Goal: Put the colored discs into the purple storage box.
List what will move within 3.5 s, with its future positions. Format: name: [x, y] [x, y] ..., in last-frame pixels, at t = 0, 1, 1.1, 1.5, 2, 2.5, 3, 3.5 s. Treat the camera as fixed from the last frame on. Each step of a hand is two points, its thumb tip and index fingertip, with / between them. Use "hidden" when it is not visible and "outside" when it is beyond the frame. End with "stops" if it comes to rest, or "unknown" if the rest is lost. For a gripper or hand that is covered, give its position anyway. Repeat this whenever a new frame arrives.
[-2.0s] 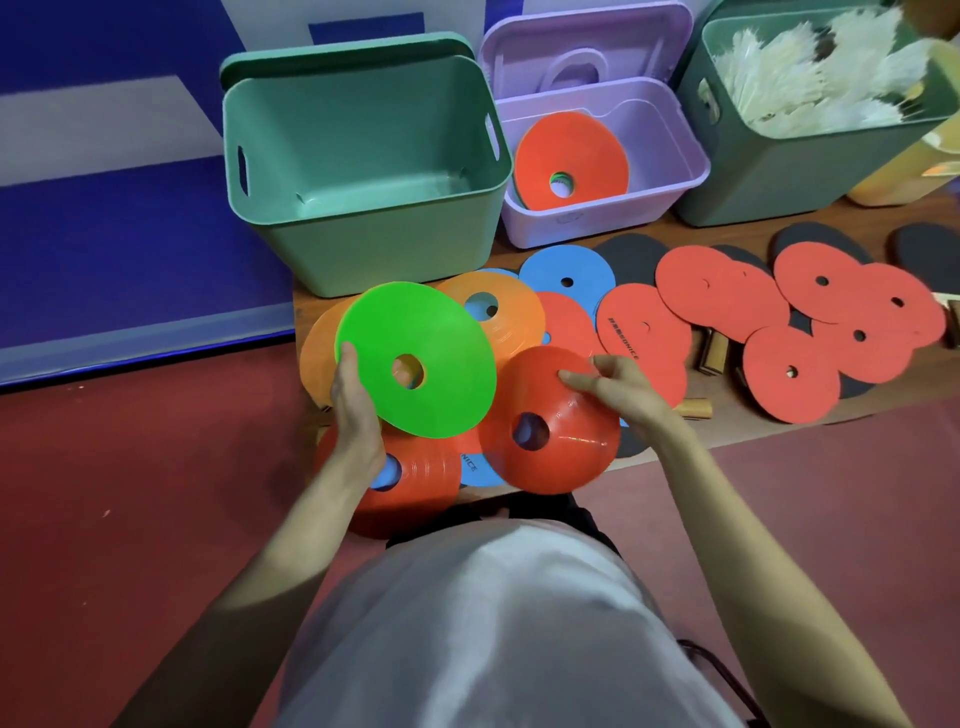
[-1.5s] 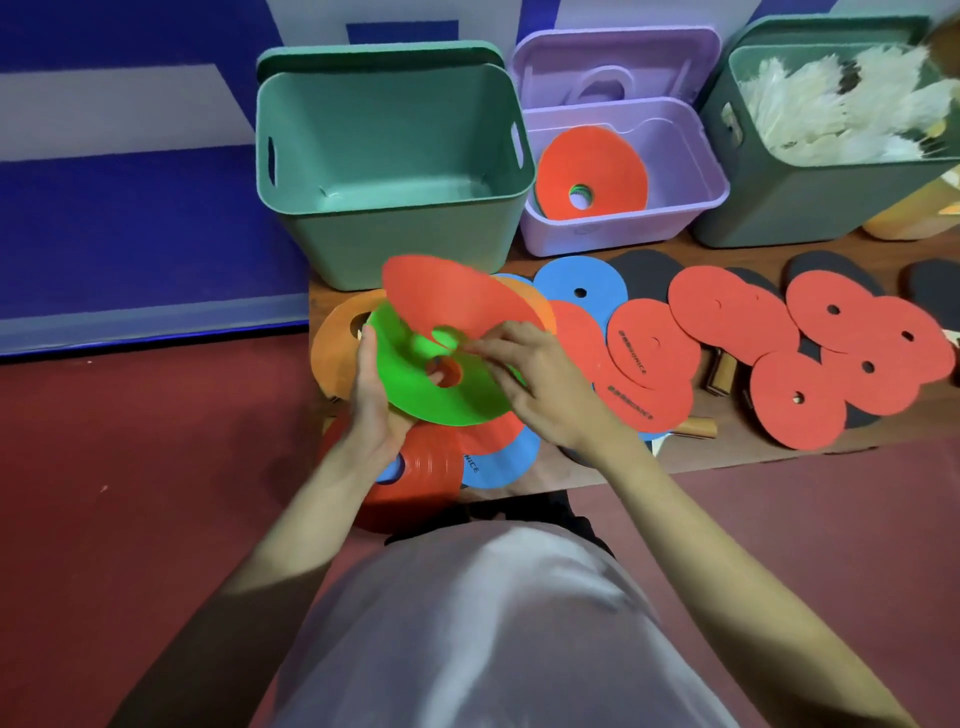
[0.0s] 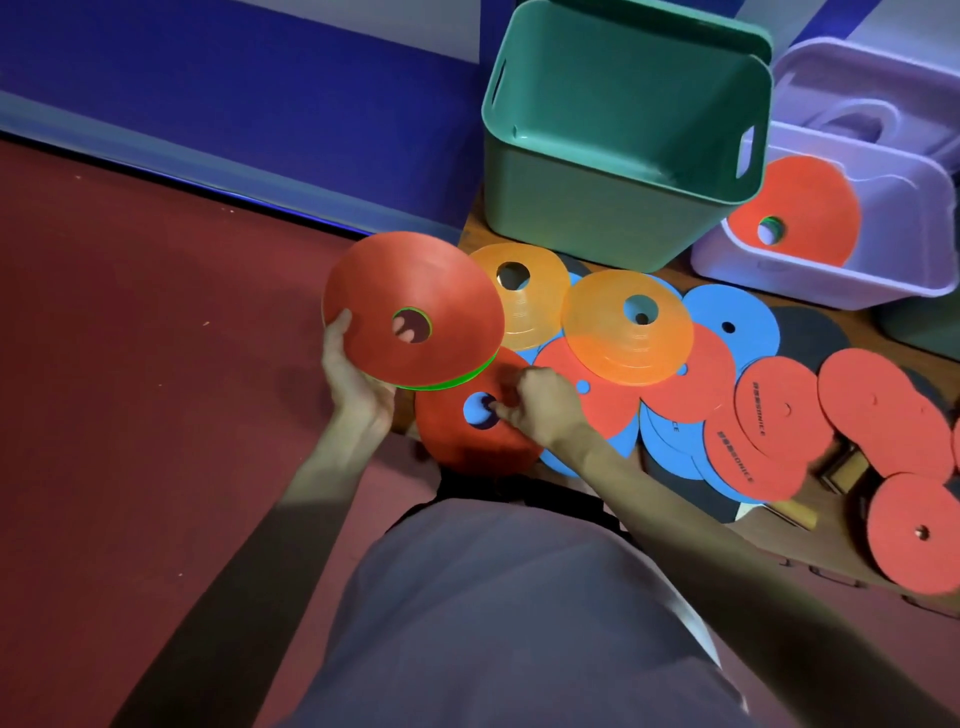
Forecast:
green saucer cone: [450, 380] [603, 403] [620, 403] [637, 395] [653, 390] [625, 373] [578, 365] [551, 358]
red saucer cone: [413, 309] [599, 316] [616, 314] [628, 313] [639, 310] hidden hidden hidden
red saucer cone: [478, 413] [678, 388] [681, 388] [679, 392] [820, 264] [666, 305] [568, 281] [552, 272]
orange saucer cone: [629, 324] [629, 324] [629, 324] [629, 324] [629, 324] [629, 324] [629, 324] [653, 316]
left hand: [357, 314]/[385, 298] [540, 293]/[557, 286] [558, 291]/[581, 290] [588, 291]/[608, 285] [618, 280]/[616, 283] [595, 256]/[619, 293] [538, 257]/[529, 248] [517, 244]/[520, 244]
right hand: [491, 400]/[519, 401] [698, 385]/[706, 383] [692, 384]/[709, 372] [696, 387]/[718, 352] [803, 290]/[791, 272] [669, 363]/[627, 349] [661, 320]/[654, 294] [600, 362]/[655, 285]

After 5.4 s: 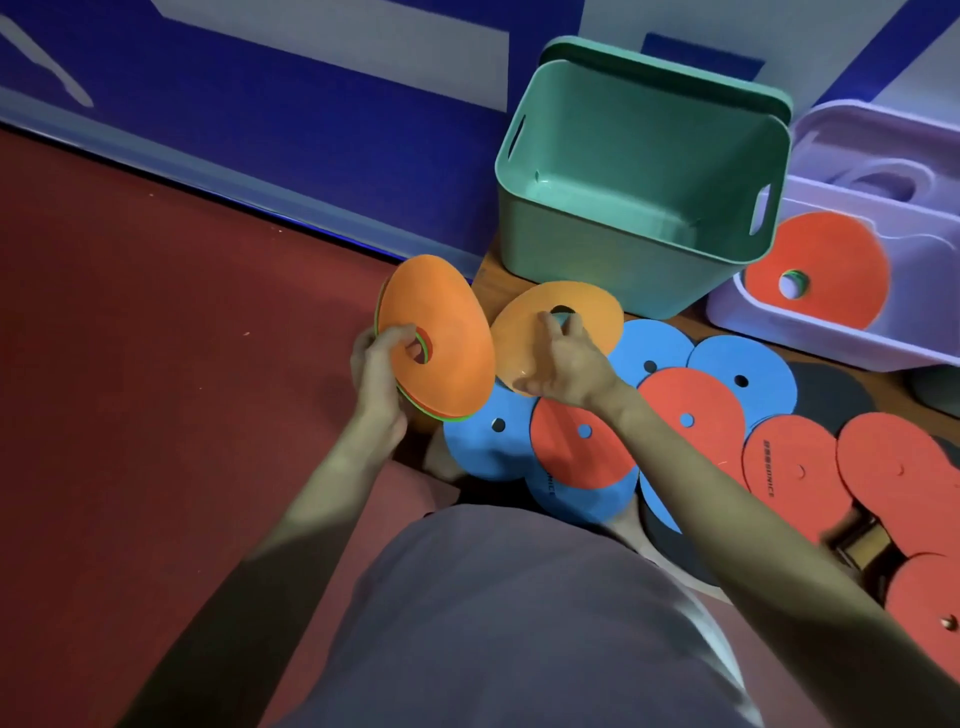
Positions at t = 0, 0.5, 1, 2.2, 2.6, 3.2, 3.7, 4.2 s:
orange saucer cone: hidden [689, 303] [715, 354] [838, 267] [826, 271] stops
flat red disc: [583, 432] [583, 432] [583, 432] [583, 432] [583, 432] [583, 432] [583, 438] [637, 403]

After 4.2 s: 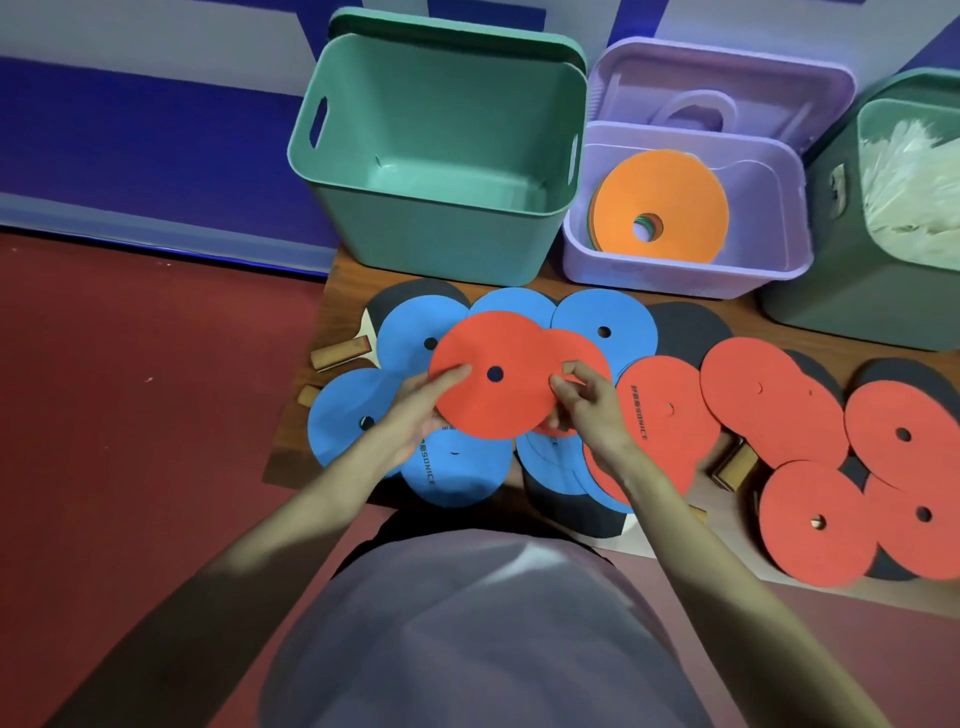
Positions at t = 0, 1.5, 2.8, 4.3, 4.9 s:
flat red disc: [573, 375] [529, 361] [543, 387] hidden hidden
flat red disc: [669, 408] [669, 408] [583, 354] [579, 407] hidden
flat red disc: [645, 468] [645, 468] [645, 468] [670, 394] [693, 394]
left hand: [471, 371]/[469, 368] [488, 303]/[509, 320] [527, 322]/[534, 349] [581, 333]/[604, 362] [689, 389]/[681, 371]
right hand: [556, 379]/[549, 388] [578, 360]/[584, 360] [626, 414]/[609, 376] [715, 404]/[706, 388] [744, 403]/[752, 404]

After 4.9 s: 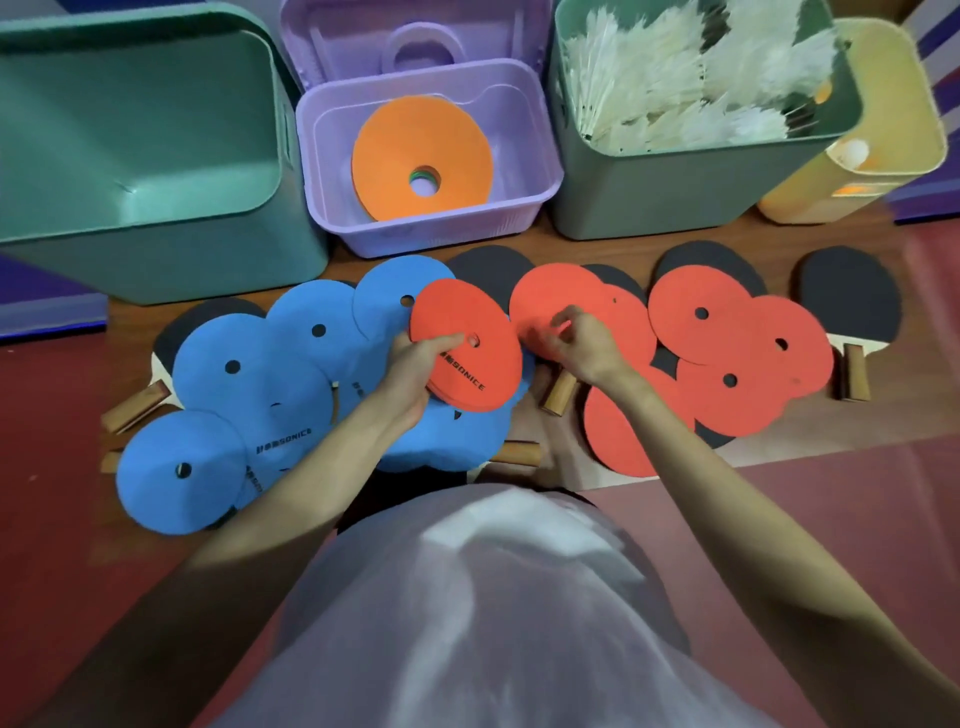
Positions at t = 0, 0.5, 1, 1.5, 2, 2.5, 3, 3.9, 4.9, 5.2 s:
flat red disc: [466, 344] [474, 341] [467, 336] [455, 320] hidden hidden hidden hidden hidden hidden
flat red disc: [559, 309] [559, 309] [558, 306] [564, 265] [479, 298] [438, 165] [421, 159] [420, 168] stops
flat red disc: [633, 423] [633, 423] [633, 423] [633, 423] [633, 423] [633, 423] [633, 423] [633, 423] [594, 361] [551, 328]
left hand: [466, 338]/[458, 323] [466, 336]/[461, 324] [465, 328]/[454, 316] [431, 279]/[434, 292] [473, 289]/[460, 276] [417, 156]/[409, 151] [369, 160]/[366, 147] [551, 351]/[558, 339] [574, 331]/[567, 345] [534, 319]/[537, 306]

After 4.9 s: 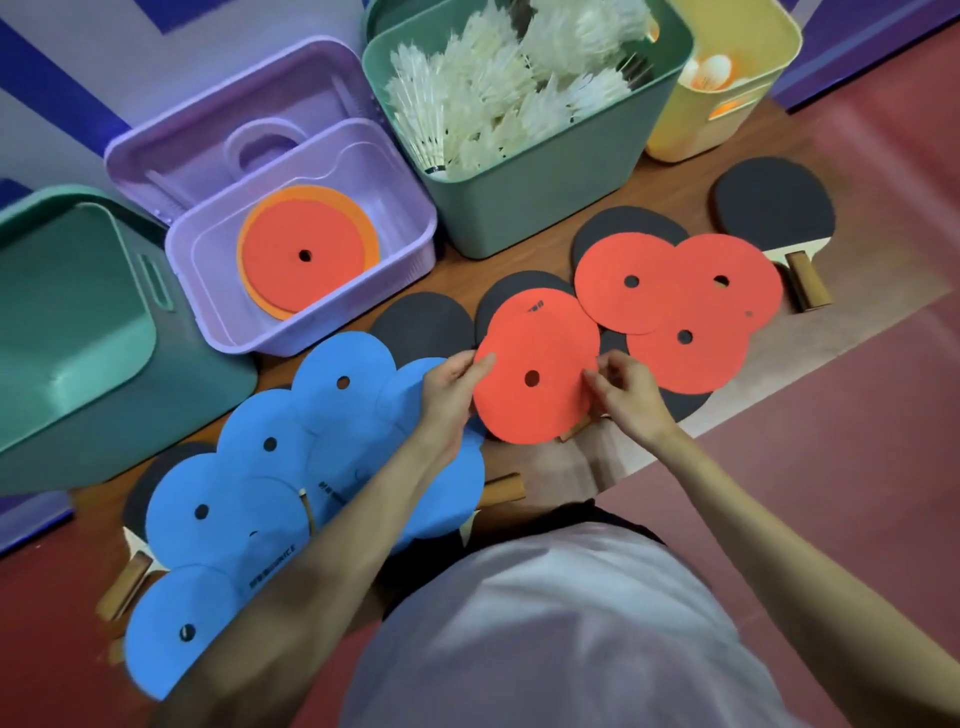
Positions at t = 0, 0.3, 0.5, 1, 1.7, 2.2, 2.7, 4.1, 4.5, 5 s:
flat red disc: [533, 378] [475, 364] [448, 351] [423, 344] [433, 336] hidden hidden hidden hidden hidden
flat red disc: [543, 312] [543, 312] [543, 312] [541, 339] [515, 259] [494, 308] [521, 274] hidden hidden hidden
flat red disc: [631, 281] [631, 281] [631, 281] [631, 281] [631, 281] [631, 281] [628, 282] [534, 283] [546, 304] [556, 315]
left hand: [497, 359]/[499, 374] [454, 362]/[455, 347] [428, 348]/[426, 331] [401, 327]/[395, 317] [376, 302]/[403, 313] [419, 280]/[461, 284] [464, 237]/[499, 242] [475, 263]/[502, 270] [504, 274]/[522, 284] [520, 277]/[529, 288]
right hand: [584, 373]/[592, 382] [530, 356]/[541, 367] [530, 336]/[524, 325] [542, 348]/[536, 287] [563, 219]/[552, 221] [534, 263]/[525, 272] [603, 281]/[635, 204] [570, 266]/[571, 264] [659, 327]/[687, 309] [706, 361]/[734, 354]

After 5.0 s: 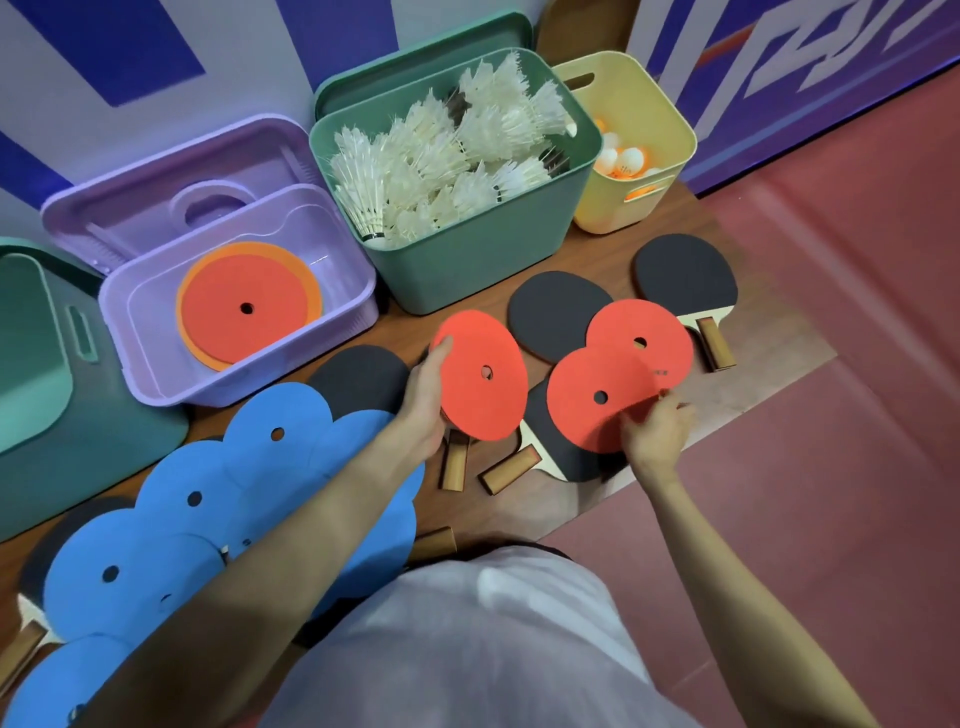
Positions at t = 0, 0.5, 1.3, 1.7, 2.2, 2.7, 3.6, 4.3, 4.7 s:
flat red disc: [482, 374] [458, 380] hidden hidden hidden hidden hidden hidden hidden
flat red disc: [602, 398] [568, 326] [521, 349] [504, 345] hidden hidden hidden hidden hidden
flat red disc: [641, 344] [641, 344] [639, 343] [629, 336] [447, 360] [385, 354] [224, 279] [239, 305] [239, 305]
left hand: [449, 337]/[460, 347] [411, 334]/[437, 351] [486, 338]/[491, 333] [464, 341]/[470, 337] [386, 340]/[421, 334] [301, 348]/[351, 334] [174, 305]/[166, 316] [181, 334]/[173, 314] [247, 470]/[244, 454]
right hand: [628, 416]/[653, 410] [628, 337]/[613, 337] [655, 378]/[685, 378] [643, 365]/[663, 358] [491, 363]/[498, 342] [413, 329]/[422, 309] [257, 237]/[258, 229] [265, 299]/[253, 278] [383, 422]/[387, 397]

